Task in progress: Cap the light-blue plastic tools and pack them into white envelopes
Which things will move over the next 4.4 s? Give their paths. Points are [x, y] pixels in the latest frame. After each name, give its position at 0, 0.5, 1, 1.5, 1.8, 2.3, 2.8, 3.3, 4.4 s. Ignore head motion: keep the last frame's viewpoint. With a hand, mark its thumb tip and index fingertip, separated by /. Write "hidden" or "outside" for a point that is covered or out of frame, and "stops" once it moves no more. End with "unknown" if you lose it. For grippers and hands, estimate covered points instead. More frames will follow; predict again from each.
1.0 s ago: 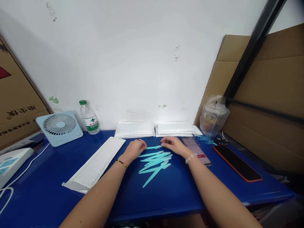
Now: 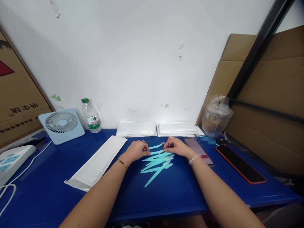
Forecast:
left hand: [150, 154]/[148, 153] [149, 149]/[150, 145] [152, 150]/[150, 147] [148, 150]/[148, 147] [151, 151]/[152, 147] [152, 150]/[150, 151] [153, 152]/[152, 148] [152, 150]/[152, 152] [157, 151]/[156, 150]
right hand: [164, 150]/[164, 149] [167, 146]/[167, 143] [167, 150]/[167, 149] [169, 148]/[170, 147] [169, 156]/[170, 155] [168, 149]/[170, 149] [167, 158]/[167, 156] [167, 151]/[169, 152] [170, 158]/[171, 156]

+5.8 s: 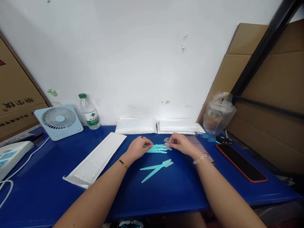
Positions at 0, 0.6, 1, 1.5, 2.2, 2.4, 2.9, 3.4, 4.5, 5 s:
light-blue plastic tool: [154, 171] [158, 148] [155, 146] hidden hidden hidden hidden hidden hidden hidden
light-blue plastic tool: [155, 167] [155, 167] [155, 167] [156, 150] [152, 140] [154, 140] [154, 163] [155, 165] stops
left hand: [152, 147]/[154, 146] [157, 149]/[158, 149] [152, 148]/[154, 146] [159, 153]/[155, 157] [151, 142]/[150, 143] [152, 143]/[151, 144] [152, 149]/[154, 147] [151, 152]/[153, 148] [153, 146]/[152, 147] [154, 158]/[153, 159]
right hand: [168, 146]/[170, 146] [164, 151]/[166, 151] [169, 146]/[171, 146] [165, 154]/[166, 155] [170, 135]/[170, 138] [167, 136]/[167, 139] [168, 158]/[169, 160] [177, 153]/[174, 152] [167, 145]/[164, 144] [169, 139]/[161, 129]

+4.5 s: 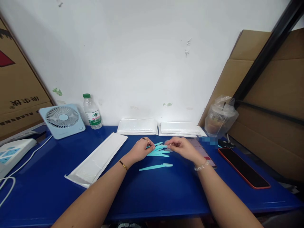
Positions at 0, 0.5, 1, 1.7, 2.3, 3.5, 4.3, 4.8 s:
left hand: [154, 147]/[153, 149] [155, 159]/[154, 161] [151, 151]/[149, 149] [148, 145]/[147, 146] [150, 147]/[148, 148] [151, 154]/[150, 156] [149, 147]/[147, 148] [151, 146]/[148, 147]
right hand: [168, 147]/[165, 146] [170, 141]/[163, 131] [178, 140]/[174, 138] [171, 142]/[169, 143] [167, 146]/[165, 147] [168, 155]/[167, 157] [171, 142]/[169, 139] [168, 141]/[168, 140]

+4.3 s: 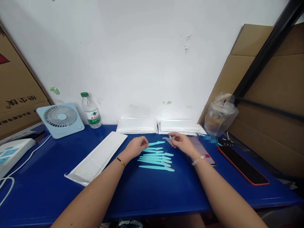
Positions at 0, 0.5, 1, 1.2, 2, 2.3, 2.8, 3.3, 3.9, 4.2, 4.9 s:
left hand: [149, 145]/[147, 146] [150, 145]/[148, 145] [150, 151]/[149, 149] [150, 150]/[149, 151] [153, 150]/[152, 154] [149, 147]/[150, 146] [149, 145]/[150, 146] [149, 147]/[148, 148] [150, 148]/[149, 149] [151, 148]/[151, 149] [146, 143]/[149, 143]
right hand: [170, 140]/[169, 137] [167, 140]/[168, 138] [173, 140]/[172, 140] [169, 142]/[169, 143] [164, 148]/[162, 150] [176, 139]/[174, 138] [173, 143]/[172, 143] [168, 146]/[167, 146] [163, 147]/[161, 147] [164, 146]/[163, 147] [167, 142]/[164, 142]

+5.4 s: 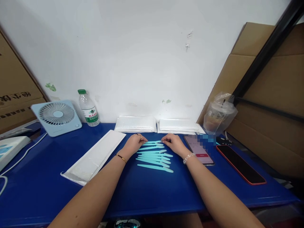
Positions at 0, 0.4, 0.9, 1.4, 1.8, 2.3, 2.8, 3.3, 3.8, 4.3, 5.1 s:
long white envelope: [95, 157] [95, 157] [95, 157] [95, 157] [95, 157] [95, 157] [95, 157] [95, 157] [95, 157] [95, 157] [102, 153]
bunch of light-blue plastic tools: [154, 156] [154, 156] [154, 156] [157, 156] [158, 156] [157, 158] [157, 158] [156, 156] [156, 153] [156, 146] [156, 145]
left hand: [144, 141]/[148, 142] [145, 142]/[149, 143] [154, 158]/[153, 157] [153, 153]/[151, 135] [153, 157]/[154, 142] [151, 153]/[150, 155] [146, 144]/[145, 146] [153, 159]/[150, 143] [152, 156]/[151, 154] [153, 152]/[152, 148] [112, 146]/[104, 138]
right hand: [165, 141]/[162, 142] [170, 138]/[165, 137] [174, 137]/[174, 139] [173, 133]/[173, 135] [172, 135]/[172, 133] [172, 142]/[172, 141] [169, 146]/[168, 146] [164, 156]/[160, 144] [165, 156]/[161, 154] [160, 145]/[158, 134] [162, 148]/[163, 147]

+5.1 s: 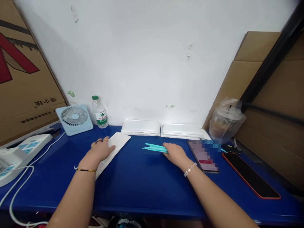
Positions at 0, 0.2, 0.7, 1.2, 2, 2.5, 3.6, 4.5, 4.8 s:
long white envelope: [109, 152] [124, 157] [129, 149] [128, 148] [133, 153] [133, 153] [130, 154] [155, 141] [146, 138]
bunch of light-blue plastic tools: [158, 148] [161, 146] [161, 145] [160, 148] [160, 152] [159, 154] [155, 156] hidden hidden
left hand: [118, 146]/[111, 139] [117, 156]/[111, 146] [141, 162]/[147, 141] [143, 154]/[147, 143] [150, 164]/[155, 143] [152, 166]/[154, 143] [152, 170]/[154, 142] [146, 139]/[146, 141] [142, 129]/[142, 132]
right hand: [164, 151]/[165, 151] [166, 150]/[167, 149] [168, 148]/[168, 147] [170, 148]/[169, 147] [164, 156]/[157, 145] [167, 136]/[160, 135] [158, 159]/[158, 154] [173, 137]/[172, 138] [174, 130]/[172, 131]

